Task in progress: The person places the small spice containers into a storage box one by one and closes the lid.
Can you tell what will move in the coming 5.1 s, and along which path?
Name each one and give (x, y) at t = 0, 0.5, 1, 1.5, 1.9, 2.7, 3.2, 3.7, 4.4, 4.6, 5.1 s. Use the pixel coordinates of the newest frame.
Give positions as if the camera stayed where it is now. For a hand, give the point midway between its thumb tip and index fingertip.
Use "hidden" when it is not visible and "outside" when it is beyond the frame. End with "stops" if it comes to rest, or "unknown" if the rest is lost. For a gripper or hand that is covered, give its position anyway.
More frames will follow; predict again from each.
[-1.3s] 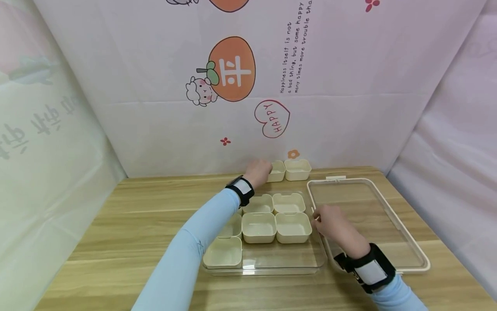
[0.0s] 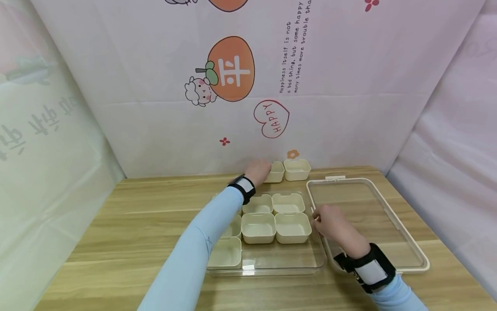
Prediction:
small cream spice container: (273, 172) (272, 169) (269, 168) (267, 170) (265, 173) (263, 179) (261, 182) (259, 187) (257, 198) (258, 202) (258, 212)
left hand: (272, 171) (270, 169) (265, 170) (262, 173) (260, 176) (257, 183) (252, 188) (250, 193) (243, 208) (242, 211) (242, 223)

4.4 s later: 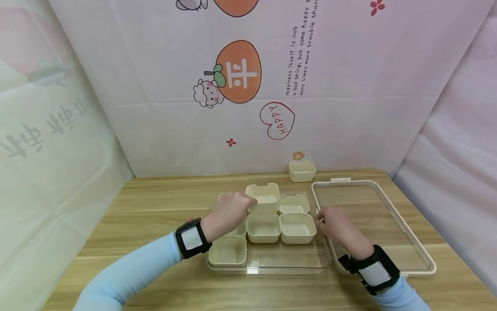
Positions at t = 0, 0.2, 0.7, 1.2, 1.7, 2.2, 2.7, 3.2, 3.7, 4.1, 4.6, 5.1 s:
small cream spice container: (262, 198) (263, 202) (263, 212) (264, 223) (266, 236) (267, 248) (267, 251) stops
left hand: (248, 207) (248, 210) (248, 221) (246, 232) (245, 247) (246, 259) (248, 259) (251, 263) stops

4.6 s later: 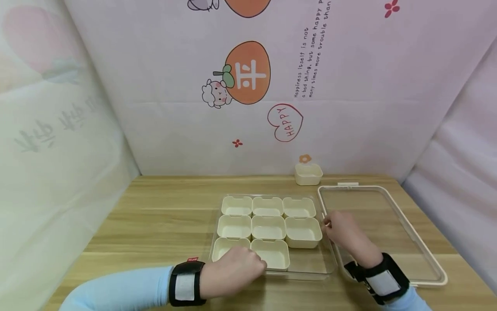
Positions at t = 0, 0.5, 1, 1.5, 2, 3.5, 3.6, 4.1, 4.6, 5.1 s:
left hand: (256, 269) (257, 267) (257, 266) (256, 264) (256, 265) (295, 195) (297, 191) (305, 169) (308, 167) (309, 172)

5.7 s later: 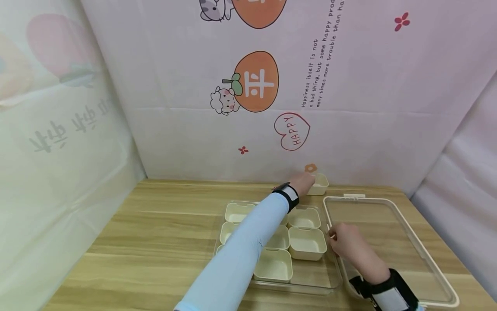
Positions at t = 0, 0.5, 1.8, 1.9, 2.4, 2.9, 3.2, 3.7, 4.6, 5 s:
small cream spice container: (317, 184) (318, 183) (316, 185) (316, 186) (317, 185) (316, 182) (312, 182) (305, 182) (297, 186) (295, 190)
left hand: (313, 186) (314, 185) (313, 184) (312, 183) (314, 181) (311, 180) (307, 180) (298, 182) (286, 191) (284, 195)

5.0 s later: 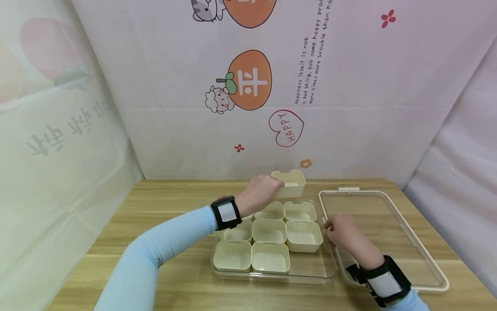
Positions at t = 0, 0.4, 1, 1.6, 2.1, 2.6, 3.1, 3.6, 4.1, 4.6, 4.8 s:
small cream spice container: (289, 184) (289, 190) (291, 202) (297, 214) (304, 228) (311, 241) (314, 249) (314, 254) (315, 257) stops
left hand: (279, 190) (277, 196) (276, 208) (279, 221) (285, 234) (291, 248) (296, 257) (298, 260) (300, 264) (305, 271) (306, 272)

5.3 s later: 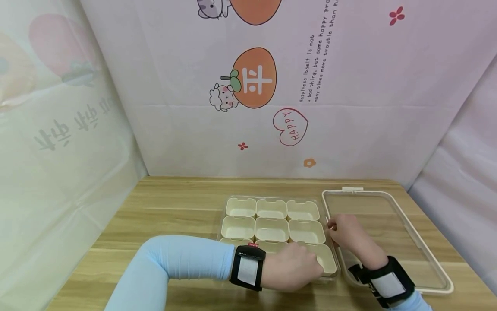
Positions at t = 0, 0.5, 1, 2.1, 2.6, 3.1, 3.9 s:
left hand: (310, 273) (309, 273) (309, 275) (307, 276) (308, 274) (292, 251) (234, 209)
right hand: (331, 231) (331, 231) (330, 231) (331, 232) (330, 232) (332, 230) (360, 227)

